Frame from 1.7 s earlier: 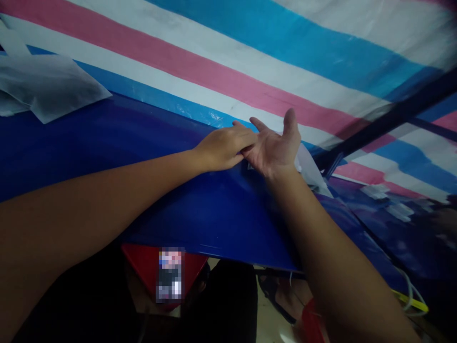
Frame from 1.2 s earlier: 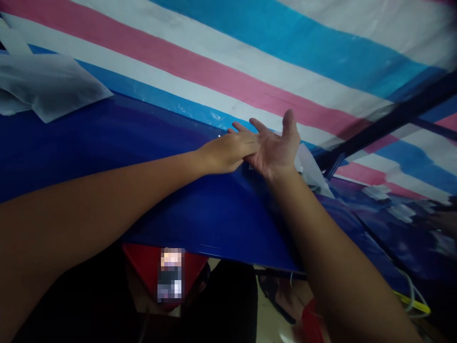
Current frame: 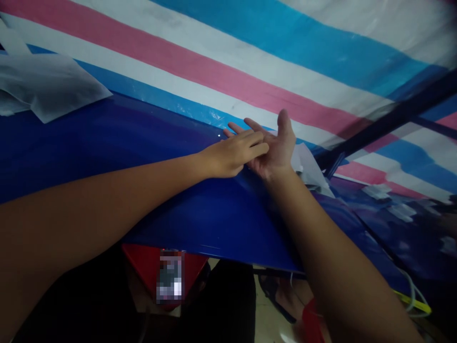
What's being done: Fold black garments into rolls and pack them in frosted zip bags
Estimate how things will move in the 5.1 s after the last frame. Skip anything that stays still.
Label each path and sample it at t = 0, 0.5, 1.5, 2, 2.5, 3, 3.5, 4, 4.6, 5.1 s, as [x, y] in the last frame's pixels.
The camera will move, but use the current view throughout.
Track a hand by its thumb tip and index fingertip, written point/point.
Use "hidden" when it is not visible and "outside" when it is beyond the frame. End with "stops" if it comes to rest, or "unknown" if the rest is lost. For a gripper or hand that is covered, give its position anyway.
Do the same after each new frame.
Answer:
left hand: [243, 156]/[260, 160] [241, 156]/[259, 162] [246, 167]/[243, 173] [258, 152]/[257, 156] [279, 160]/[265, 152] [286, 166]/[270, 149] [292, 167]/[266, 155] [289, 167]/[266, 153] [296, 168]/[264, 159] [298, 151]/[264, 155]
right hand: [286, 106]/[244, 117] [287, 106]/[246, 115] [291, 94]/[244, 111] [298, 96]/[251, 111] [292, 106]/[261, 113] [286, 110]/[261, 112] [290, 108]/[264, 112] [282, 110]/[256, 113] [291, 106]/[263, 109] [302, 105]/[275, 108]

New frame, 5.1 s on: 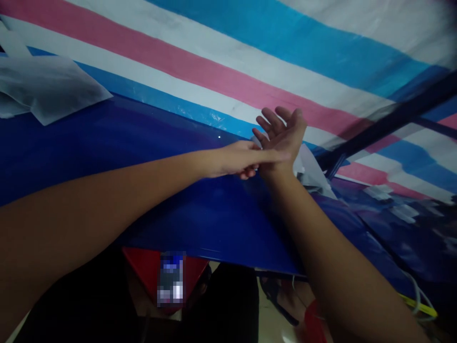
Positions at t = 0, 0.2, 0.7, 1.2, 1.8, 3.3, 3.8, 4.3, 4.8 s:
frosted zip bag with white label: [66, 90] [66, 90] [66, 90] [66, 90] [66, 90] [212, 130] [222, 134] [223, 138] [195, 180]
black garment: hidden hidden hidden hidden hidden [212, 133] [221, 135] [225, 140] [192, 180]
left hand: [300, 153]/[266, 157] [268, 69]/[232, 108] [205, 47]/[197, 62] [203, 83]/[206, 80] [171, 93]/[173, 97] [211, 119]/[214, 123] [212, 136]/[215, 134] [221, 172]/[214, 173] [217, 139]/[218, 143]
right hand: [303, 106]/[276, 110] [316, 106]/[283, 114] [285, 112]/[275, 115] [273, 121]/[285, 109] [256, 123]/[244, 130] [227, 132]/[234, 128] [243, 133]/[245, 135] [246, 136]/[242, 134] [219, 147]/[219, 149]

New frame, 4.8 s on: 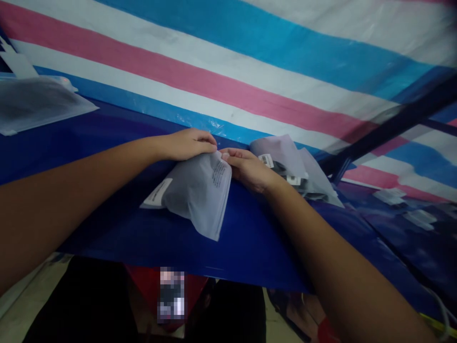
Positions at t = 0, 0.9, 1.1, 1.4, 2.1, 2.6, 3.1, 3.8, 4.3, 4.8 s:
frosted zip bag with white label: [194, 191] [206, 199] [206, 200] [210, 200] [188, 158] [195, 160] [198, 168] [197, 171] [201, 176] [203, 177]
black garment: [191, 191] [201, 202] [202, 203] [205, 202] [187, 160] [192, 164] [196, 173] [193, 175] [195, 176] [198, 178]
left hand: [216, 148]/[217, 152] [219, 148]/[212, 157] [219, 149]/[214, 157] [218, 153]/[213, 156] [184, 122]/[185, 125] [194, 122]/[193, 129] [200, 129]/[201, 133] [197, 125]/[186, 138] [217, 145]/[205, 140] [216, 154]/[208, 141]
right hand: [218, 156]/[218, 158] [218, 143]/[223, 159] [219, 144]/[223, 158] [219, 151]/[220, 158] [222, 163]/[237, 174] [215, 155]/[220, 160] [222, 154]/[222, 160] [208, 158]/[213, 157] [210, 155]/[211, 159] unknown

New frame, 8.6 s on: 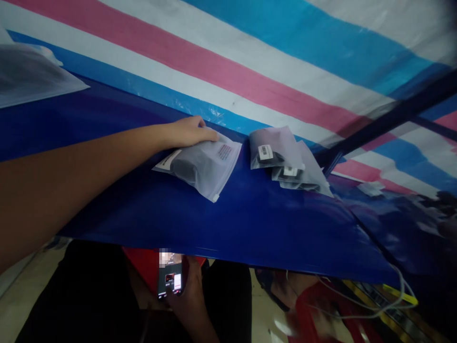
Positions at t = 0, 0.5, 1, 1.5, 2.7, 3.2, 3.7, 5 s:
frosted zip bag with white label: [202, 165] [202, 165] [202, 165] [201, 164] [215, 161] [194, 139] [174, 157] [171, 149]
black garment: [194, 167] [194, 166] [194, 167] [194, 168] [210, 166] [246, 134] [230, 147] [229, 149]
left hand: [220, 138]/[209, 131] [218, 140]/[210, 131] [221, 138]/[208, 131] [220, 140]/[207, 128] [209, 117]/[210, 118] [186, 106]/[182, 105] [200, 134]/[189, 121] [215, 150]/[213, 136]

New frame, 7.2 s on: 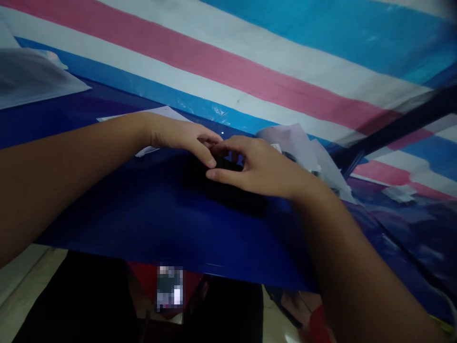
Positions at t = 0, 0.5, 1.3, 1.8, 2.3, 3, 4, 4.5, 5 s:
black garment: [227, 181] [220, 187] [217, 184] [215, 183] stops
left hand: [213, 166]/[231, 161] [220, 187]/[241, 149] [213, 175]/[240, 146] [209, 164]/[234, 141] [209, 162]/[221, 150] [210, 163]/[223, 150] [211, 162]/[227, 147] stops
right hand: [207, 180]/[205, 160] [220, 191]/[219, 167] [221, 174]/[217, 148] [220, 171]/[222, 137] [221, 166]/[223, 140] [220, 165]/[222, 141] [220, 165]/[219, 142] [221, 164]/[220, 142] [221, 164]/[221, 138]

